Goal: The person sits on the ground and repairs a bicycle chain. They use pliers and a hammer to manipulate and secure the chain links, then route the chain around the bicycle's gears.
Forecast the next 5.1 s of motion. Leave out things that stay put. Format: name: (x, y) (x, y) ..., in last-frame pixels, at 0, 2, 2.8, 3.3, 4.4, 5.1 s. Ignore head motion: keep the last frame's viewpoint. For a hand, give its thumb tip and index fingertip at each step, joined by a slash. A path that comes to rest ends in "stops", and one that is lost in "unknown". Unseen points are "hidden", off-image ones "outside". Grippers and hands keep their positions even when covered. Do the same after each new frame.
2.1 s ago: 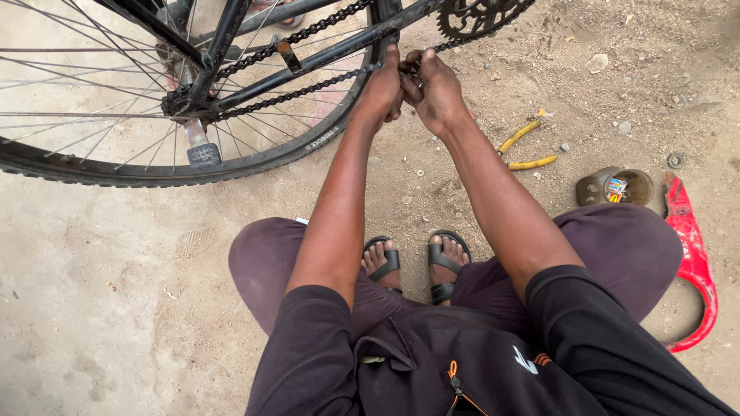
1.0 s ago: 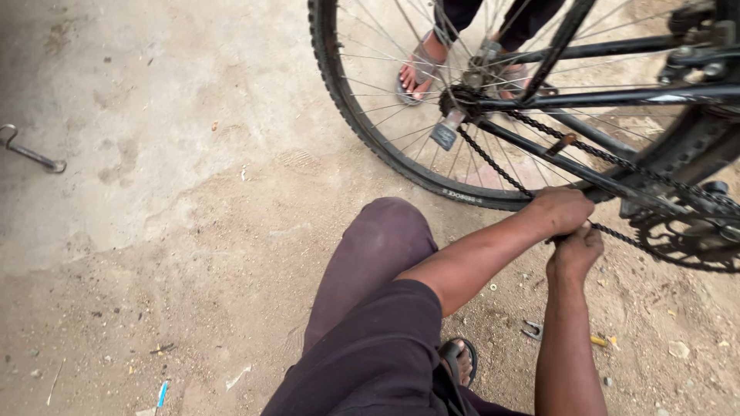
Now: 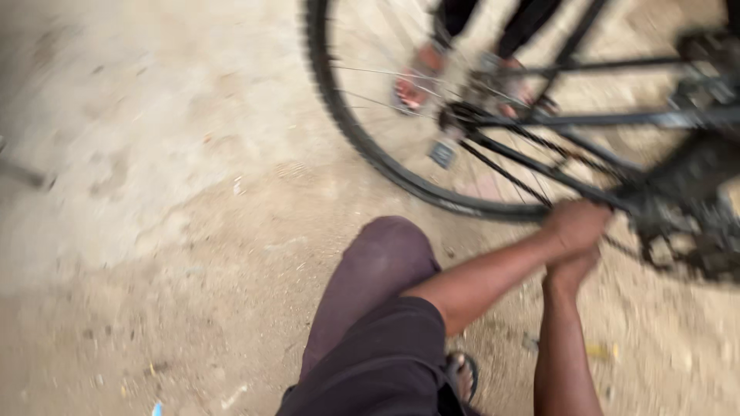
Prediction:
bicycle chain: (538, 196) (542, 195) (545, 202) (543, 200) (558, 202) (557, 199)
left hand: (604, 223)/(596, 230) (606, 237)/(603, 238) (614, 247)/(622, 242) (612, 241)/(623, 241) (614, 241)/(634, 238) (619, 238)/(629, 239)
right hand: (566, 230)/(569, 225) (608, 250)/(607, 249) (618, 252)/(616, 249) (619, 251)/(614, 247) (618, 251)/(624, 244) (632, 255)/(624, 247)

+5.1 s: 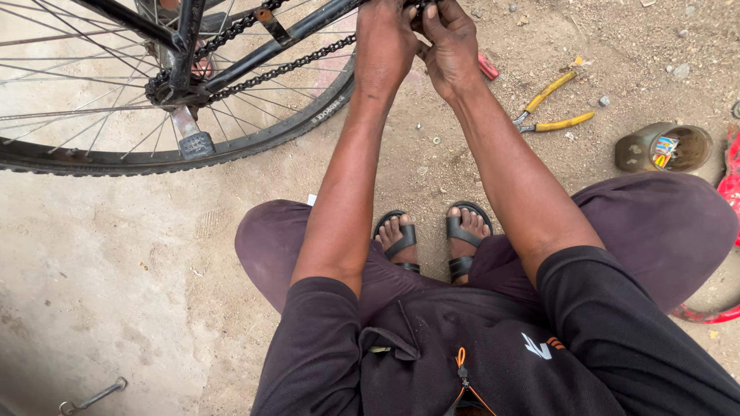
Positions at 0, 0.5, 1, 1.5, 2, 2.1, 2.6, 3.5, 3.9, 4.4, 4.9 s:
bicycle chain: (324, 52) (326, 55) (327, 56) (329, 49) (323, 52) (323, 51) (323, 49) (326, 50) (324, 50) (325, 63) (263, 37)
left hand: (403, 10)/outside (416, 20)/outside (408, 13)/outside (408, 10)/outside (406, 5)/outside (406, 6)/outside (408, 8)/outside (411, 6)/outside (410, 5)/outside (403, 15)/(410, 3) (420, 34)/(416, 11)
right hand: (428, 10)/(420, 8) (427, 10)/(422, 6) (426, 12)/(420, 4) (426, 11)/(419, 13) (424, 11)/(416, 10) (423, 11)/(416, 11) (424, 10)/(417, 9) (428, 8)/(420, 9) (424, 8)/(418, 12) (438, 15)/(437, 14) outside

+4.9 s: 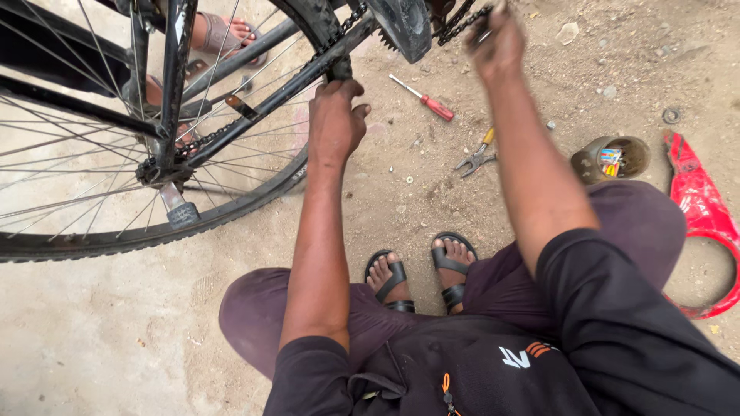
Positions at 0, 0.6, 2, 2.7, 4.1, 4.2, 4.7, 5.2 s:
bicycle chain: (237, 125) (226, 132) (249, 128) (274, 158) stops
left hand: (367, 108)/(360, 90) (369, 114)/(361, 99) (276, 178)/(276, 180) (324, 139)/(320, 132) (324, 136)/(318, 128) stops
right hand: (489, 17)/(490, 8) (479, 46)/(475, 46) (373, 130)/(375, 122) (346, 120)/(351, 120) (334, 121)/(340, 118) stops

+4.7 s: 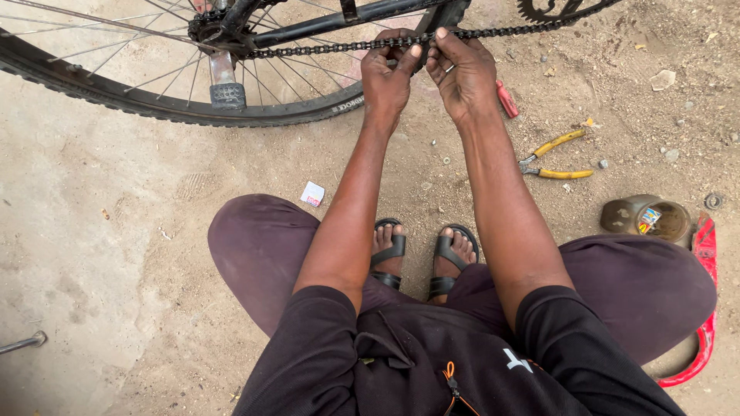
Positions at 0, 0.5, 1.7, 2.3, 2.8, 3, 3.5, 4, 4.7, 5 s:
bicycle chain: (356, 46) (355, 46) (277, 117) (152, 62) (196, 93) (209, 114) (343, 157) (397, 172) (454, 104) (443, 124)
bicycle crank with chainring and pedal: (561, 7) (561, 7) (561, 7) (561, 7) (590, 3) (575, 42) hidden hidden hidden hidden
left hand: (420, 49)/(414, 38) (421, 47)/(413, 34) (334, 137)/(330, 129) (133, 212)/(133, 203) (78, 243)/(84, 233) (118, 274)/(127, 267) (302, 284)/(306, 283) (347, 245)/(349, 252) (378, 162)/(381, 167) (387, 206)/(384, 209)
right hand: (442, 34)/(446, 36) (438, 33)/(444, 36) (460, 92)/(456, 92) (486, 55)/(475, 60) (616, 14)/(561, 20) (580, 35)/(542, 43) (476, 82)/(468, 96) (487, 151)/(478, 161) outside/(732, 324) (605, 310)/(602, 316)

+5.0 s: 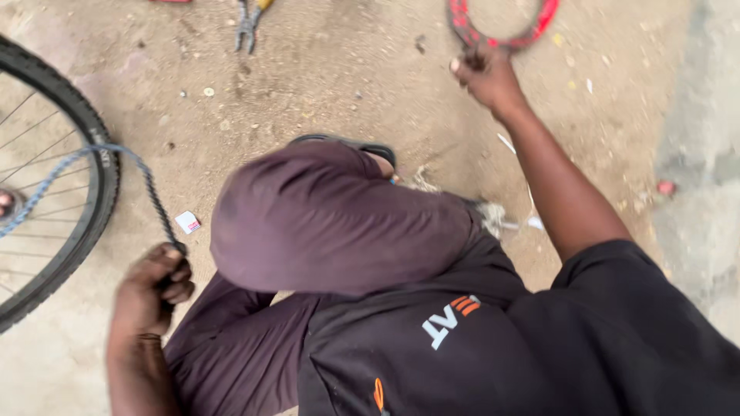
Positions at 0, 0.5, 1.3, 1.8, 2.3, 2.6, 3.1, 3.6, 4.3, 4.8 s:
bicycle chain: (98, 148) (105, 145) (121, 142) (122, 147) (123, 150) (128, 166) (133, 169) (129, 167) (132, 161) (135, 164)
small olive-brown parts container: hidden hidden outside outside outside outside (336, 34) (353, 50) (333, 48) (333, 48)
left hand: (173, 256)/(174, 261) (251, 209)/(255, 210) (263, 187)/(264, 187) (264, 189)/(264, 192) (268, 191)/(270, 193) (277, 198)/(279, 200) (284, 201)/(284, 200) (278, 197)/(278, 198) (274, 198)/(275, 199) (276, 198)/(273, 201)
right hand: (453, 64)/(460, 68) (422, 5)/outside outside outside unknown

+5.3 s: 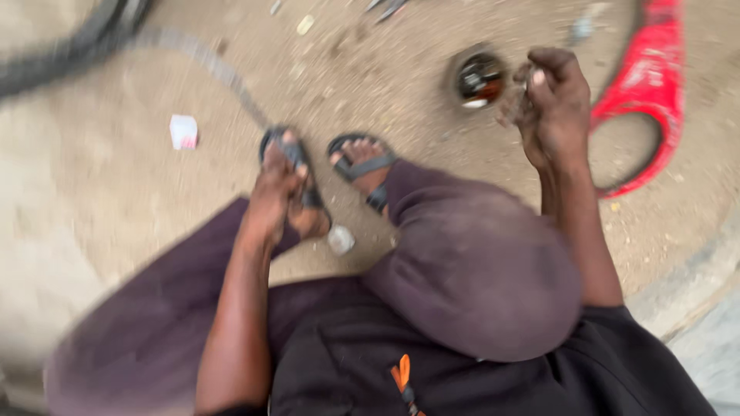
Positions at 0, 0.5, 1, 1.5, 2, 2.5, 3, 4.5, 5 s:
bicycle chain: (173, 40) (250, 90) (230, 83) (214, 71) (241, 7) outside outside outside (202, 34)
yellow-handled pliers: (390, 6) (390, 6) outside (253, 75) (183, 233) outside stops
left hand: (302, 167)/(304, 161) (272, 165)/(271, 167) (265, 175)/(268, 177) (275, 172)/(283, 174) (327, 143)/(327, 132) (287, 41)/(297, 51) (126, 99)/(123, 124) (283, 78)/(283, 85) (297, 128)/(293, 138)
right hand: (533, 71)/(532, 58) (453, 115)/(456, 113) outside (351, 37)/(346, 22) (336, 77)/(335, 46) (427, 124)/(444, 103) (486, 108)/(506, 72) outside (613, 198)/(644, 175)

